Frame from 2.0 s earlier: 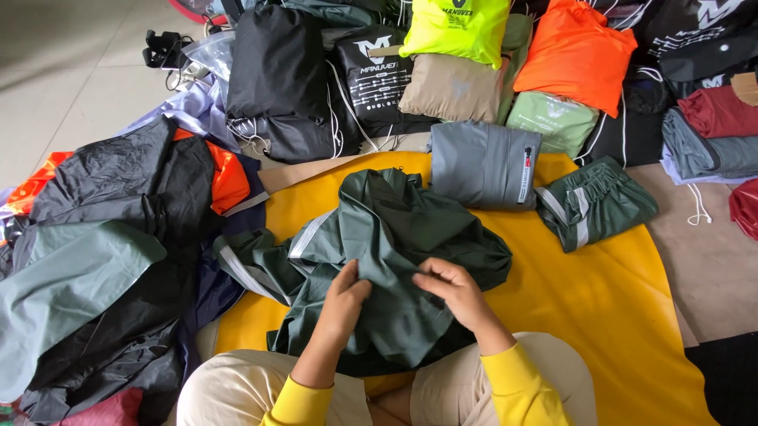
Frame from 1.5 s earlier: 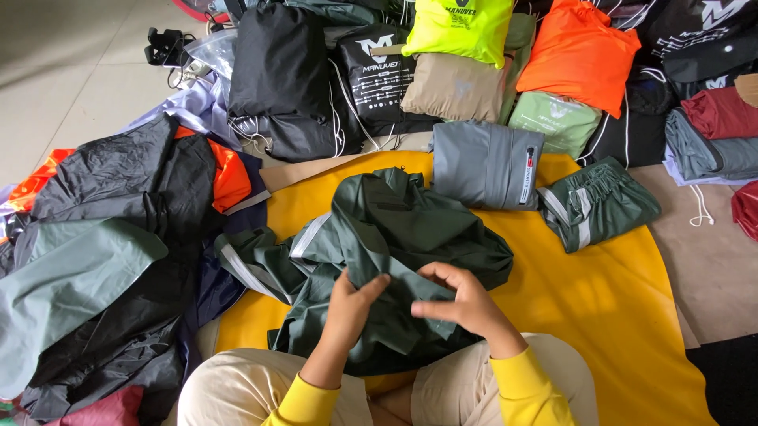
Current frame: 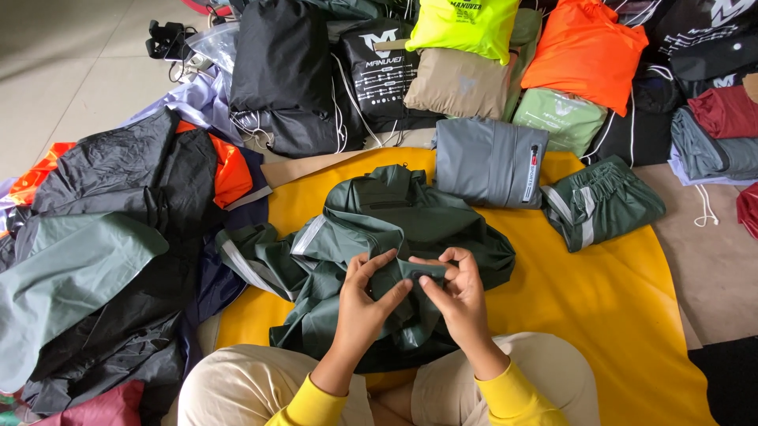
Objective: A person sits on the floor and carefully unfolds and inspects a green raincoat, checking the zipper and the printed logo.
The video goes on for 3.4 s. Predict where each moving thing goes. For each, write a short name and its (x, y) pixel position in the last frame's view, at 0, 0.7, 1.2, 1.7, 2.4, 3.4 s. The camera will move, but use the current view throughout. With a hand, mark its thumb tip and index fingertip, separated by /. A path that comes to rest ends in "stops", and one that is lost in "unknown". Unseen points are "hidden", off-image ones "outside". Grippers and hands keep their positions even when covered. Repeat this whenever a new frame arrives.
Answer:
dark green raincoat jacket: (385, 263) (387, 262) (386, 261) (388, 261) (387, 263) (439, 269)
left hand: (407, 287)/(396, 257) (388, 270)/(389, 286) (399, 278)/(396, 284) (390, 294)/(388, 248) (396, 297)/(390, 270) (329, 323)/(329, 296)
right hand: (426, 283)/(443, 263) (403, 297)/(409, 290) (410, 292)/(416, 287) (421, 285)/(419, 274) (420, 292)/(408, 288) (635, 251)/(675, 240)

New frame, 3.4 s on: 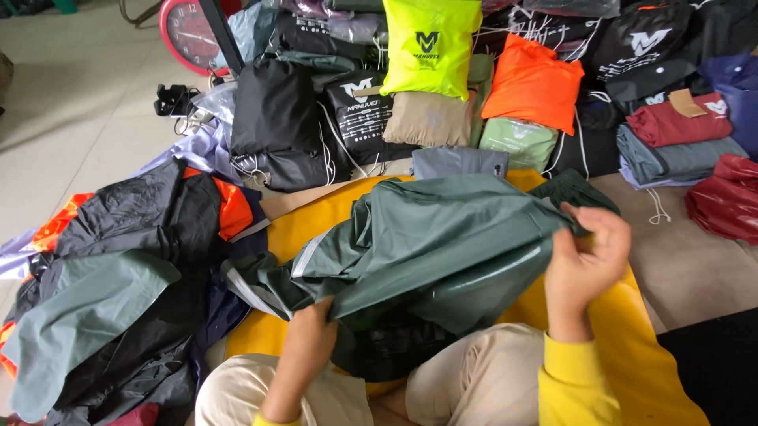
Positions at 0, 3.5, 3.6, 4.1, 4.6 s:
dark green raincoat jacket: (415, 263) (355, 317) stops
left hand: (328, 320)/(327, 298) outside/(150, 419) (189, 423)/(192, 413) (214, 419)/(168, 389) (228, 425)/(205, 421)
right hand: (561, 232)/(583, 219) (567, 395)/(532, 387) (575, 389)/(566, 391) (491, 305)/(480, 289) (344, 346)/(342, 338)

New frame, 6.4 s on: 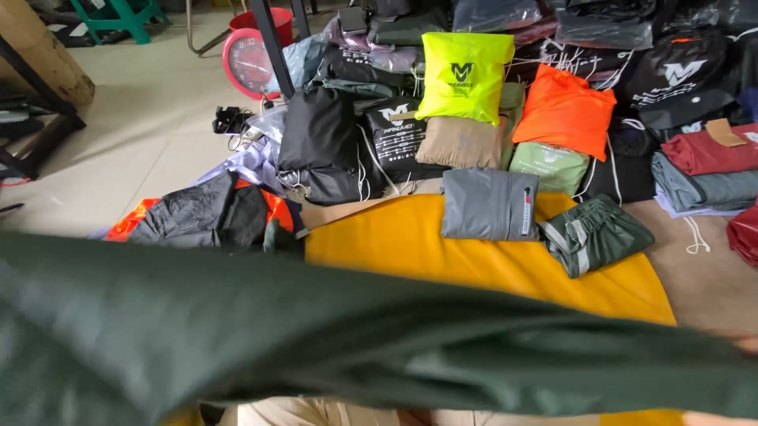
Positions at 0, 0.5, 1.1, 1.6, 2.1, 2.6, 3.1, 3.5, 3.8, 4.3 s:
dark green raincoat jacket: (343, 337) (420, 216) (401, 225) (396, 241) (406, 268) (381, 294) (403, 85) (397, 236) (397, 245) (411, 242)
left hand: (207, 197)/(171, 185) (358, 122)/(315, 92) (278, 267)/(256, 272) (185, 303)/(185, 314) (150, 363)/(160, 353) unknown
right hand: (645, 363)/(631, 352) (559, 163)/(607, 144) (445, 352)/(456, 344) (635, 337)/(628, 325) (682, 379)/(679, 372) (636, 199)/(639, 201) outside/(757, 128) (552, 331)/(554, 331) (549, 360)/(555, 359) (536, 311)/(534, 295)

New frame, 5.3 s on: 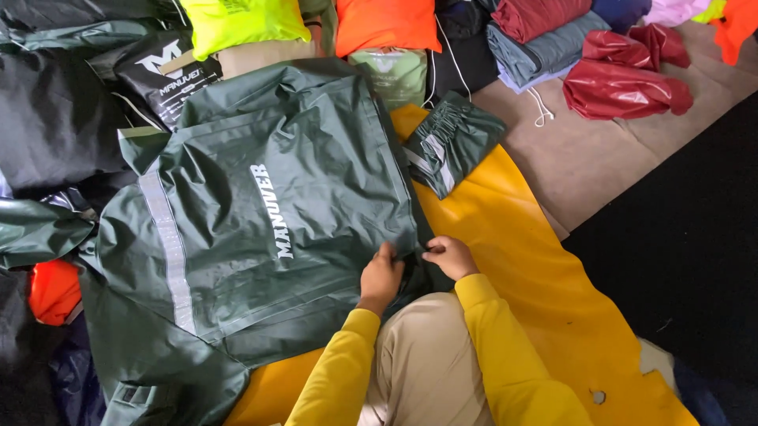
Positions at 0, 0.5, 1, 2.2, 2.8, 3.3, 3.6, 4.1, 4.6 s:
left hand: (399, 264)/(393, 259) (411, 257)/(407, 259) (382, 246)/(382, 246) (363, 276)/(357, 274) (383, 299)/(381, 271) (395, 300)/(384, 279) (395, 300)/(383, 284) (280, 318)/(277, 314) (337, 295)/(337, 268)
right hand: (423, 258)/(428, 248) (420, 256)/(421, 248) (431, 246)/(435, 240) (426, 256)/(424, 225) (429, 234)/(425, 234) (432, 252)/(430, 250) (410, 257)/(404, 259) (416, 266)/(415, 263) (455, 251)/(455, 245)

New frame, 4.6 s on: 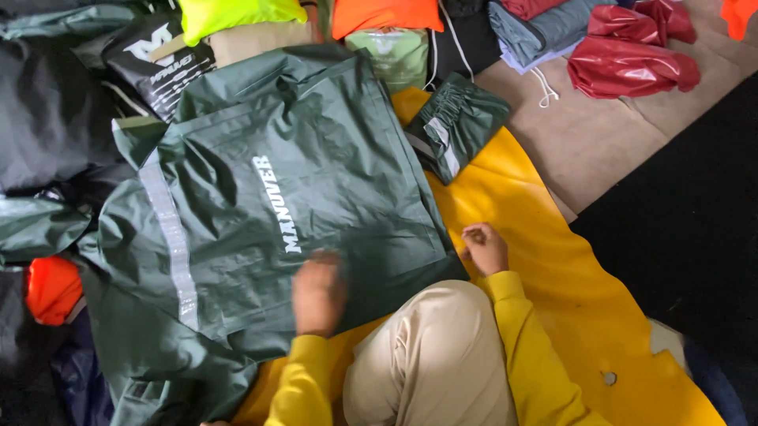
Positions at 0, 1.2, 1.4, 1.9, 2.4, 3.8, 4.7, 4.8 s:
left hand: (340, 288)/(339, 260) (425, 253)/(421, 251) (432, 253)/(425, 249) (422, 252)/(419, 251) (423, 253)/(419, 252) (433, 253)/(438, 236) (439, 246)/(420, 246) (436, 247)/(422, 244)
right hand: (458, 241)/(457, 234) (447, 239)/(450, 237) (443, 242)/(450, 232) (448, 240)/(451, 231) (430, 232)/(438, 230) (442, 230)/(444, 228) (440, 239)/(438, 234) (439, 237)/(439, 233)

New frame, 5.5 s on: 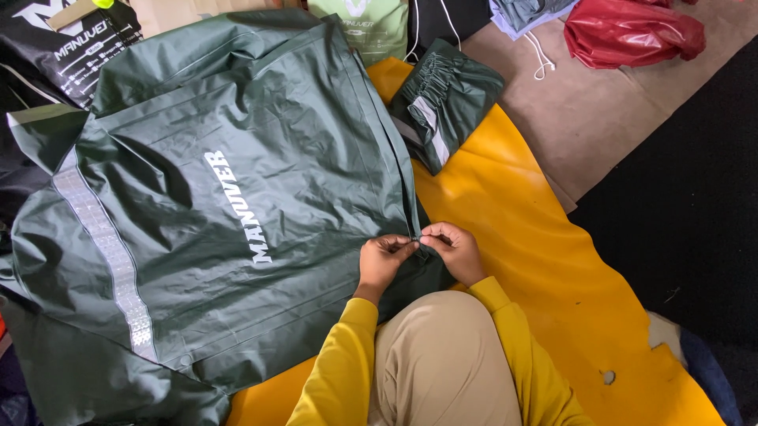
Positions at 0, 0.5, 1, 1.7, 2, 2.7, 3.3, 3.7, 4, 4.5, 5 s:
dark green raincoat jacket: (225, 219) (225, 220) (225, 220) (222, 234) (242, 241) (213, 240) (219, 233) (163, 272) (166, 273) (186, 265) (217, 269)
left hand: (414, 248)/(410, 244) (407, 253)/(411, 246) (407, 254)/(412, 247) (299, 282)/(286, 250) (114, 349)/(53, 332) outside outside outside outside outside outside
right hand: (424, 239)/(423, 235) (424, 243)/(421, 237) (420, 245)/(416, 239) (429, 239)/(437, 227) (442, 243)/(451, 233) (289, 327)/(277, 250) (287, 350)/(275, 261) (284, 354)/(271, 265) (281, 353)/(269, 264) (275, 352)/(267, 261) (263, 351)/(257, 279)

